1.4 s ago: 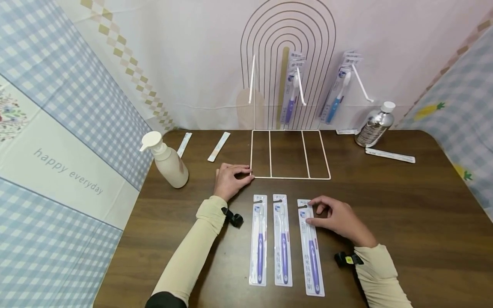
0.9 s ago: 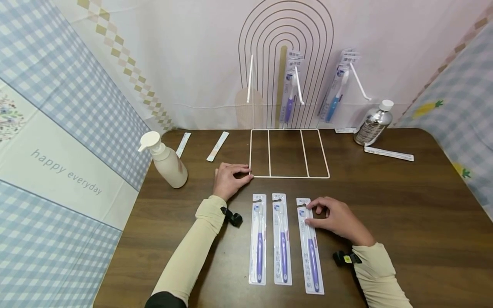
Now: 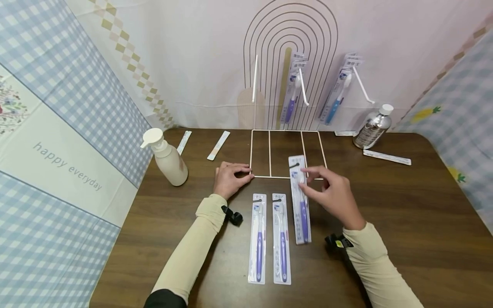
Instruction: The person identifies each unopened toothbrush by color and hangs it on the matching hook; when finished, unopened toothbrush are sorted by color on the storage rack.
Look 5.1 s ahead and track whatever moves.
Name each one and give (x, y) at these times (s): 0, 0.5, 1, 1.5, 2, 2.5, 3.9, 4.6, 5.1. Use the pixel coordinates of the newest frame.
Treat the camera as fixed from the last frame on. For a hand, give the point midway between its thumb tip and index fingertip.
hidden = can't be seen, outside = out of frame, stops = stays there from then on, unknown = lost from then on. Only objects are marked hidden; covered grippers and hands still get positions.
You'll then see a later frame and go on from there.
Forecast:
packaged purple toothbrush: (300, 200) (302, 154) (297, 140) (297, 115) (295, 104) (293, 98) stops
packaged purple toothbrush: (281, 239) (281, 239) (281, 239) (281, 239) (281, 239) (281, 239) (281, 239) (286, 234) (292, 212)
right hand: (303, 179) (311, 136) (306, 120) (303, 98) (302, 89) (305, 100) (283, 210) (288, 206) (294, 188)

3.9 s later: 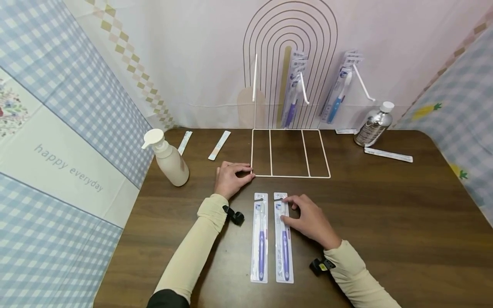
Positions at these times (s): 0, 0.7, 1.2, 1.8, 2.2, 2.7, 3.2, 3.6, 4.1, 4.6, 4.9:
packaged purple toothbrush: (283, 237) (287, 233) (294, 211) (309, 145) (300, 135) (296, 114) (293, 103) stops
right hand: (284, 209) (290, 205) (295, 187) (317, 126) (307, 115) (304, 97) (304, 94) (306, 115) (278, 176) (263, 205) (263, 208)

